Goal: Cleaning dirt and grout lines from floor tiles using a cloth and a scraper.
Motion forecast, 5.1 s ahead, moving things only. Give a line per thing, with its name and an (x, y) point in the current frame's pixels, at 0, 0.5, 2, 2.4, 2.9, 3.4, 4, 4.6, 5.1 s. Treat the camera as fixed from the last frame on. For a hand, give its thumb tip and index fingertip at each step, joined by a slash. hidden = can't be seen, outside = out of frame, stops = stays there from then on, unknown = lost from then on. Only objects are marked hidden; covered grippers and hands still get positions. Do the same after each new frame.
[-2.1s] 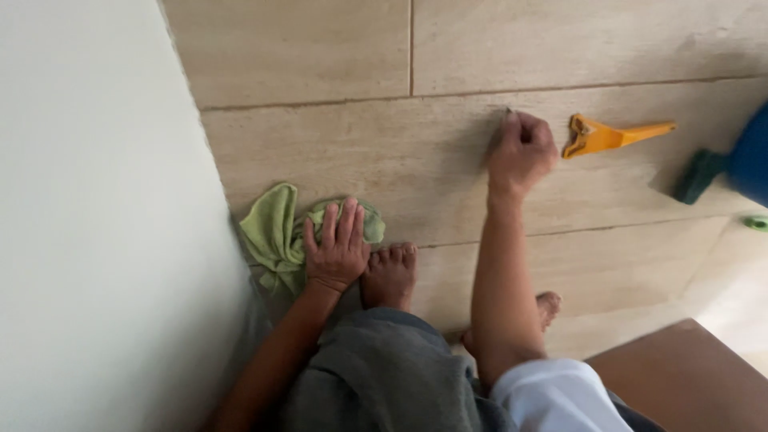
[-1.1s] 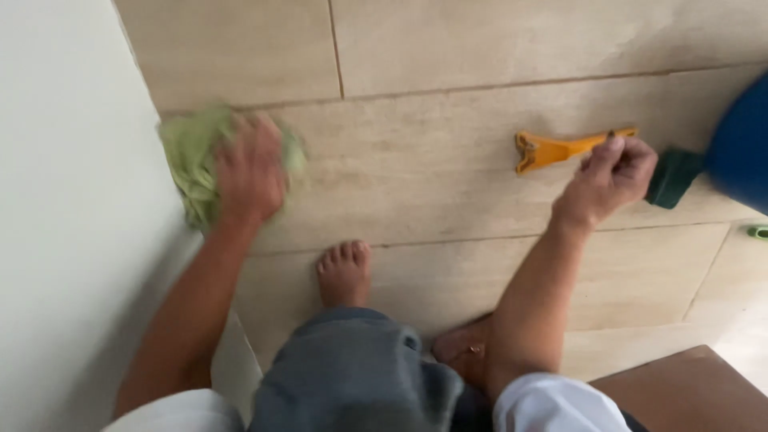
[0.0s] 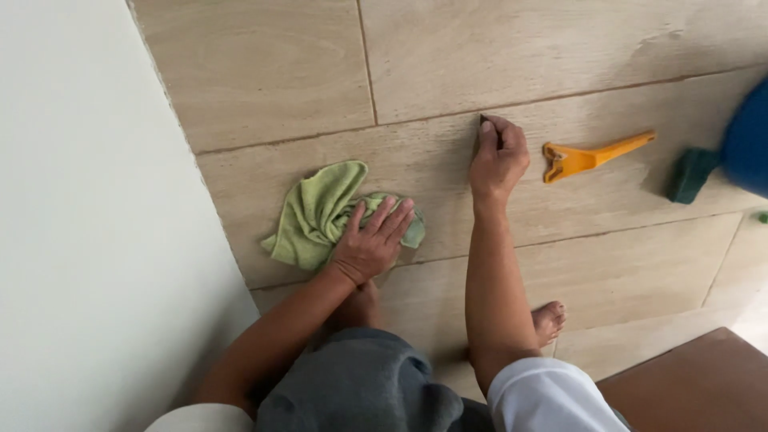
small dark scraper blade: (482, 120) (474, 113) (474, 108) (475, 107) (477, 107) (478, 103) (485, 103) (483, 102) (472, 93)
left hand: (400, 235)/(410, 209) (406, 223)/(412, 196) stops
right hand: (489, 125)/(488, 121) (480, 116)/(481, 113) (480, 111)/(481, 109) (480, 111)/(481, 109) (482, 111)/(483, 110) (484, 108)/(485, 106) (488, 108)/(488, 106) (486, 106)/(486, 107) (480, 97)/(480, 95)

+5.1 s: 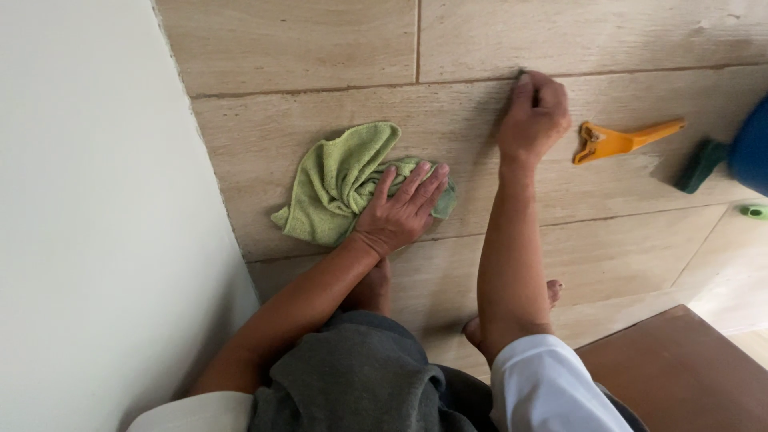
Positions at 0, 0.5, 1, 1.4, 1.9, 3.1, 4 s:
light green cloth: (349, 184) (349, 183) (349, 183) (351, 181) (351, 181) (415, 152) (340, 223)
small dark scraper blade: (521, 73) (531, 72) (519, 74) (516, 71) (516, 71) (701, 160) (573, 132)
left hand: (436, 208)/(444, 175) (435, 209)/(444, 174) (436, 208)/(444, 174) (436, 205)/(444, 173) (439, 207)/(445, 172) (483, 197)/(512, 176) (404, 235)/(415, 210)
right hand: (529, 79)/(530, 76) (534, 77)/(533, 76) (530, 78)/(527, 78) (522, 76)/(520, 76) (523, 75)/(521, 75) (727, 154)/(714, 155) (577, 135)/(582, 135)

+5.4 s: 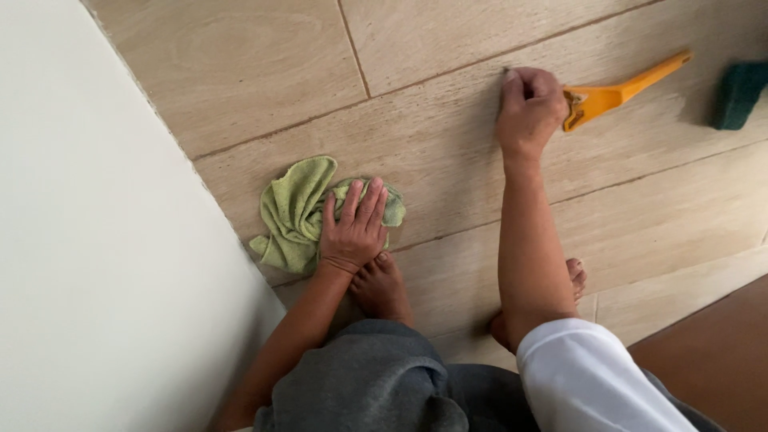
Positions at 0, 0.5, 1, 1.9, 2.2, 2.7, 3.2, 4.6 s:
light green cloth: (311, 214) (312, 212) (312, 212) (340, 164) (419, 122) (309, 206) stops
small dark scraper blade: (506, 71) (519, 68) (516, 69) (608, 124) (608, 163) (517, 77) (512, 78) (513, 73)
orange plastic scraper: (619, 94) (619, 94) (619, 94) (619, 94) (595, 174) (599, 161) stops
left hand: (383, 214)/(383, 185) (383, 215)/(384, 186) (383, 214)/(385, 185) (433, 140)/(431, 103) (514, 137)/(531, 107) (382, 213)/(388, 185) stops
right hand: (515, 72)/(517, 76) (521, 72)/(524, 74) (521, 71)/(520, 75) (621, 120)/(625, 110) (623, 167)/(621, 166) (525, 83)/(526, 81) (519, 81)/(520, 81) (521, 75)/(521, 79)

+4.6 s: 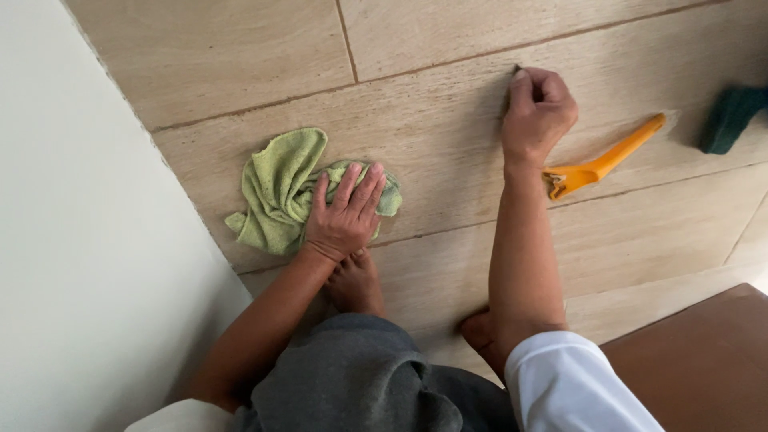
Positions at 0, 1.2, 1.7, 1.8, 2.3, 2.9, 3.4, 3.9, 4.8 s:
light green cloth: (299, 191) (299, 189) (297, 187) (299, 187) (404, 110) (309, 129) (330, 137) (225, 214) (224, 212)
small dark scraper blade: (516, 70) (510, 68) (516, 67) (509, 70) (634, 140) (681, 128) (628, 87) (485, 64) (482, 63)
left hand: (376, 203)/(381, 173) (374, 200)/(383, 170) (375, 201)/(382, 170) (375, 200)/(382, 170) (511, 103)/(529, 70) (417, 105)/(394, 50) (410, 157)/(427, 126) (301, 211)/(291, 179) (301, 209)/(290, 176)
right hand: (525, 73)/(523, 77) (519, 71)/(516, 75) (521, 70)/(516, 77) (517, 72)/(514, 77) (652, 131)/(644, 136) (692, 132)/(689, 137) (627, 92)/(627, 95) (495, 67)/(498, 64) (491, 64)/(495, 62)

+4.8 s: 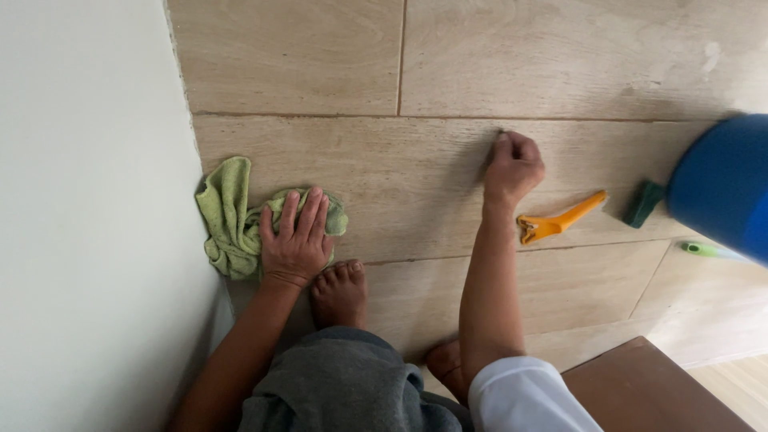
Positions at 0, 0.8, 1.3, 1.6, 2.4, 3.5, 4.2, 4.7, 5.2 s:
light green cloth: (252, 220) (253, 218) (253, 217) (253, 217) (468, 167) (241, 212) stops
small dark scraper blade: (500, 134) (505, 131) (506, 128) (510, 130) (614, 231) (393, 59) stops
left hand: (325, 228)/(323, 196) (325, 226)/(325, 193) (326, 226)/(325, 194) (325, 225)/(325, 193) (520, 220)/(547, 196) (328, 222)/(320, 191) stops
right hand: (508, 137)/(510, 136) (509, 137)/(511, 134) (510, 132)/(512, 130) (509, 133)/(511, 131) (632, 222)/(633, 221) (405, 62)/(402, 60) (413, 61)/(402, 58) (408, 60)/(397, 56) (415, 55)/(405, 58)

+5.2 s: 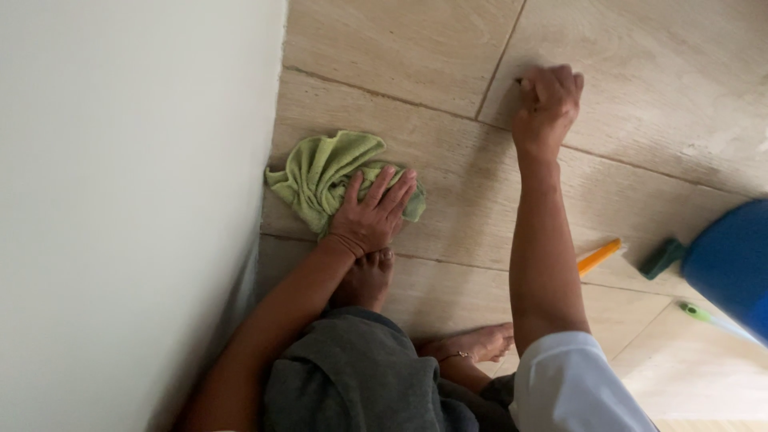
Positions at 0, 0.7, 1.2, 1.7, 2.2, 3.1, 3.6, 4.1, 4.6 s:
small dark scraper blade: (518, 82) (516, 83) (523, 68) (521, 72) (523, 73) (525, 70) (489, 83) (489, 84) (491, 78)
right hand: (533, 86)/(527, 86) (531, 85)/(524, 81) (542, 70)/(532, 76) (536, 76)/(530, 74) (536, 77)/(532, 77) (536, 77)/(525, 76) (499, 86)/(496, 83) (499, 86)/(494, 85) (506, 87)/(502, 82)

